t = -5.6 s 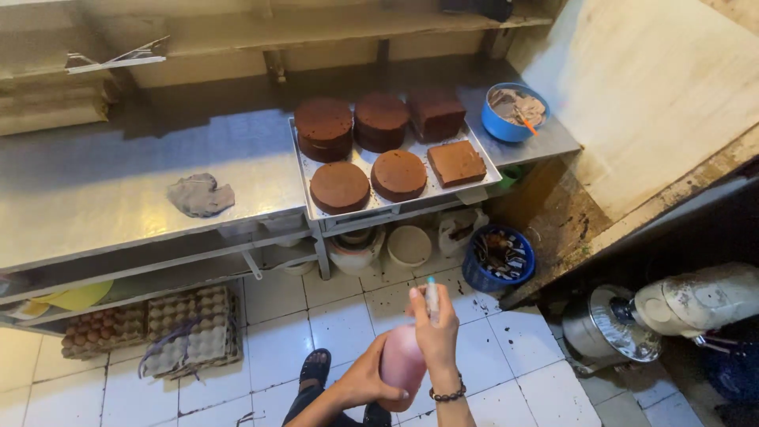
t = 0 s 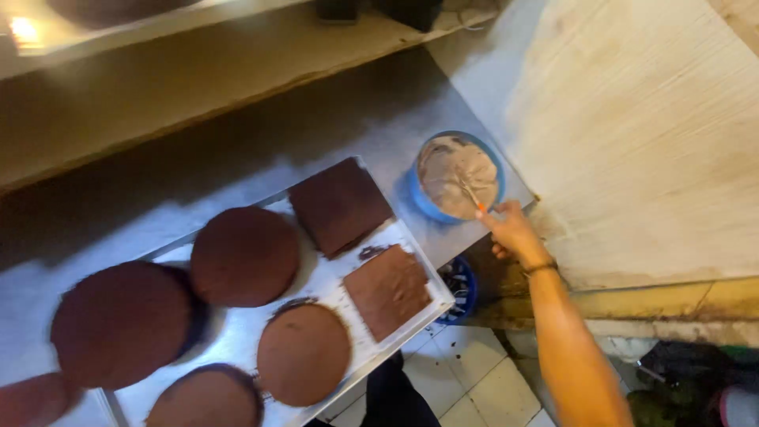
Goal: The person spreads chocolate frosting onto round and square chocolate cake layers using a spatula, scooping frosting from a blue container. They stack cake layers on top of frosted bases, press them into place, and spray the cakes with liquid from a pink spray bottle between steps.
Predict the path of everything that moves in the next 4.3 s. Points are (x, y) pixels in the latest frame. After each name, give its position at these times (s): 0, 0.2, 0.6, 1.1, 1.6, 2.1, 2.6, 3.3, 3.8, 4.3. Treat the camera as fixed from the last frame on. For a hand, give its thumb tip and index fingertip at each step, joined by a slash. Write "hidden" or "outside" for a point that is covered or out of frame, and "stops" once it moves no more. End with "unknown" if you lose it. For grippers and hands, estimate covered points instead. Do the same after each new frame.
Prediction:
orange-handled spatula: (476, 199) (501, 180) (482, 168) (478, 210) (445, 272) (347, 372) (510, 273) (490, 217) (414, 287) (426, 283)
right hand: (482, 214)/(501, 212) (531, 178)/(532, 180) (507, 165)/(493, 172) (504, 216)/(493, 214) (472, 300)/(467, 286) (388, 390)/(382, 374) (538, 306)/(537, 291) (521, 219)/(508, 215) (442, 324)/(431, 303) (458, 320)/(439, 295)

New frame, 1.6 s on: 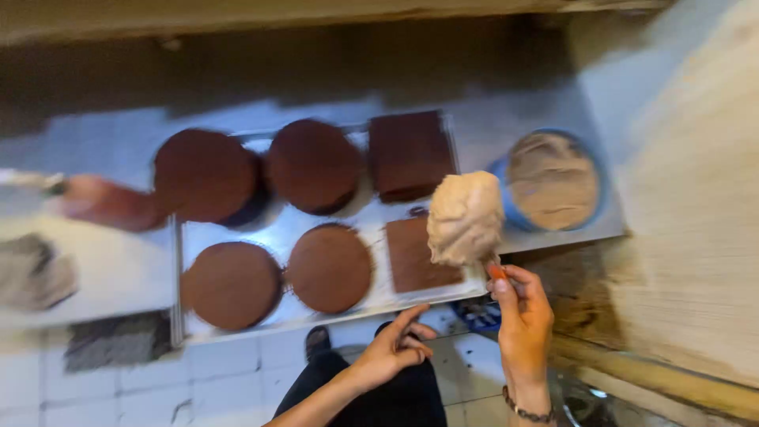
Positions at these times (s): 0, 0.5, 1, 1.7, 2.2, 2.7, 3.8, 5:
orange-handled spatula: (484, 249) (353, 294) (553, 275) (560, 222) (448, 257) (461, 256) (433, 328) (487, 332)
left hand: (417, 355)/(426, 309) (314, 398)/(329, 361) (350, 402)/(369, 371) (527, 264)/(489, 220) (436, 388)/(453, 363) (402, 385)/(419, 359) (386, 384)/(402, 360) (384, 390)/(402, 364)
right hand: (500, 286)/(501, 272) (382, 327)/(383, 310) (569, 321)/(575, 305) (595, 236)/(582, 229) (461, 304)/(458, 278) (478, 306)/(469, 273) (452, 372)/(437, 336) (500, 376)/(488, 342)

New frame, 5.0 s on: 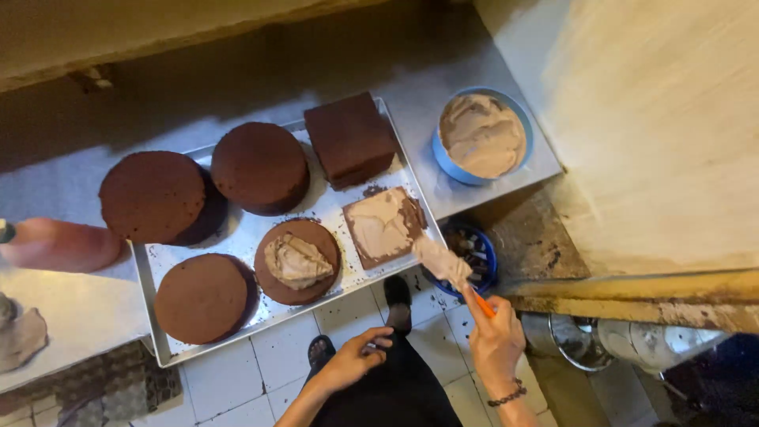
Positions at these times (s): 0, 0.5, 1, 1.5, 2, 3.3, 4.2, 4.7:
orange-handled spatula: (458, 281) (448, 234) (449, 254) (415, 267) (530, 193) (512, 151) (495, 168) (515, 153)
left hand: (377, 360)/(390, 333) (386, 362)/(399, 337) (384, 361)/(393, 335) (372, 362)/(382, 334) (398, 315)/(409, 289) (400, 339)/(411, 313) (492, 206)/(451, 179) (481, 196)/(447, 169)
right hand: (478, 318)/(460, 288) (469, 268)/(453, 240) (472, 286)/(457, 261) (457, 289)/(438, 267) (538, 224)/(539, 200) (546, 168)/(538, 155) (521, 169)/(506, 172) (541, 156)/(533, 155)

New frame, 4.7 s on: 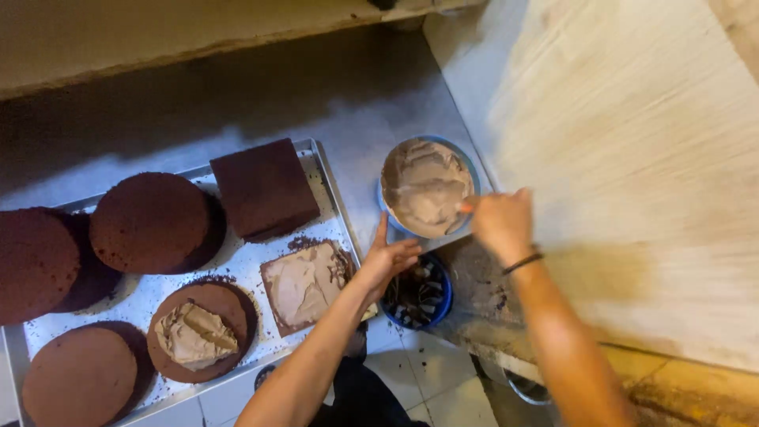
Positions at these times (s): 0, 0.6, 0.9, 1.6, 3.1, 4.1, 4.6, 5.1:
orange-handled spatula: (448, 204) (425, 212) (336, 254) (90, 390) (93, 426) (127, 393) (104, 423) (175, 373)
left hand: (410, 252)/(380, 215) (405, 283)/(389, 240) (351, 388)/(372, 354) outside outside outside outside outside
right hand: (474, 210)/(467, 207) (445, 236)/(438, 223) (352, 299)/(352, 273) (134, 423)/(119, 403) outside/(107, 424) (160, 422)/(135, 397) outside/(101, 421) (198, 422)/(203, 379)

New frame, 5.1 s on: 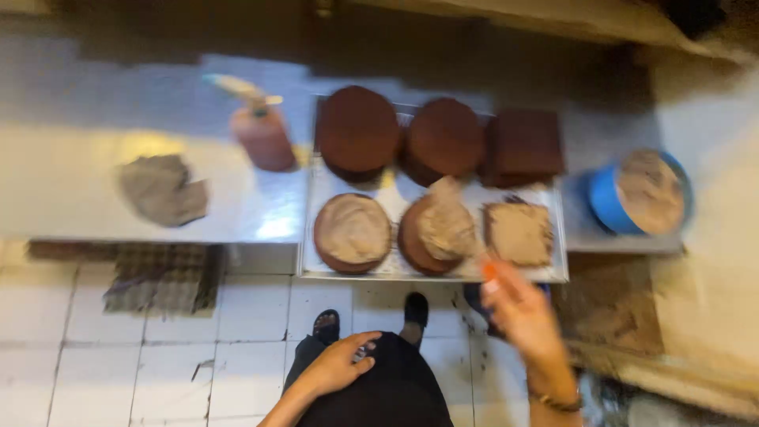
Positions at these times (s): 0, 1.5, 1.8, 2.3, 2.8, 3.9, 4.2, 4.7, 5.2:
orange-handled spatula: (473, 249) (456, 251) (466, 270) (449, 267) (457, 270) (678, 214) (658, 225) stops
square chocolate cake layer: (525, 142) (525, 142) (525, 142) (525, 142) (525, 142) (525, 142) (528, 140) (539, 173) (523, 234)
left hand: (368, 363)/(377, 335) (401, 341)/(410, 315) (382, 334)/(391, 310) (405, 342)/(414, 317) (404, 342)/(412, 317) (497, 294)/(492, 271) (517, 149)/(485, 135) (521, 181)/(505, 152) (505, 244)/(496, 215)
right hand: (493, 289)/(490, 262) (482, 277)/(473, 246) (487, 298)/(475, 264) (467, 302)/(464, 273) (478, 301)/(474, 273) (676, 220)/(707, 199) (560, 157)/(564, 150) (572, 182)/(566, 174) (540, 249)/(539, 233)

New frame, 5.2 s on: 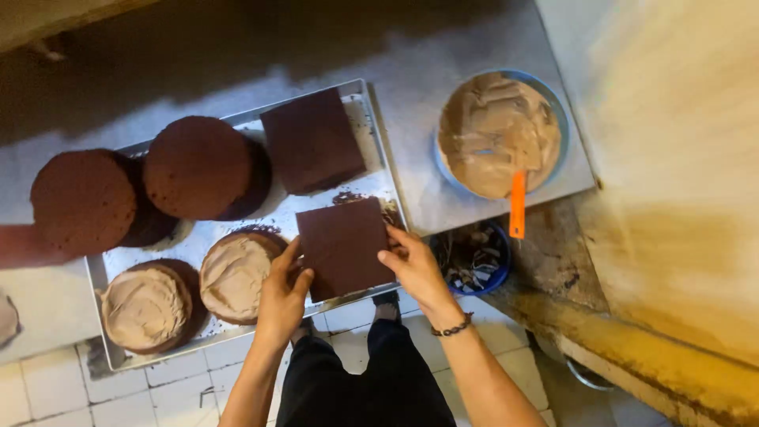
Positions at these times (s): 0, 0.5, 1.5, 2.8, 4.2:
left hand: (314, 275)/(300, 239) (314, 270)/(301, 238) (313, 297)/(282, 250) (303, 279)/(274, 233) (143, 309)/(130, 277)
right hand: (377, 257)/(386, 229) (383, 245)/(391, 226) (315, 255)/(308, 221) (388, 293)/(399, 227) (335, 257)/(333, 215)

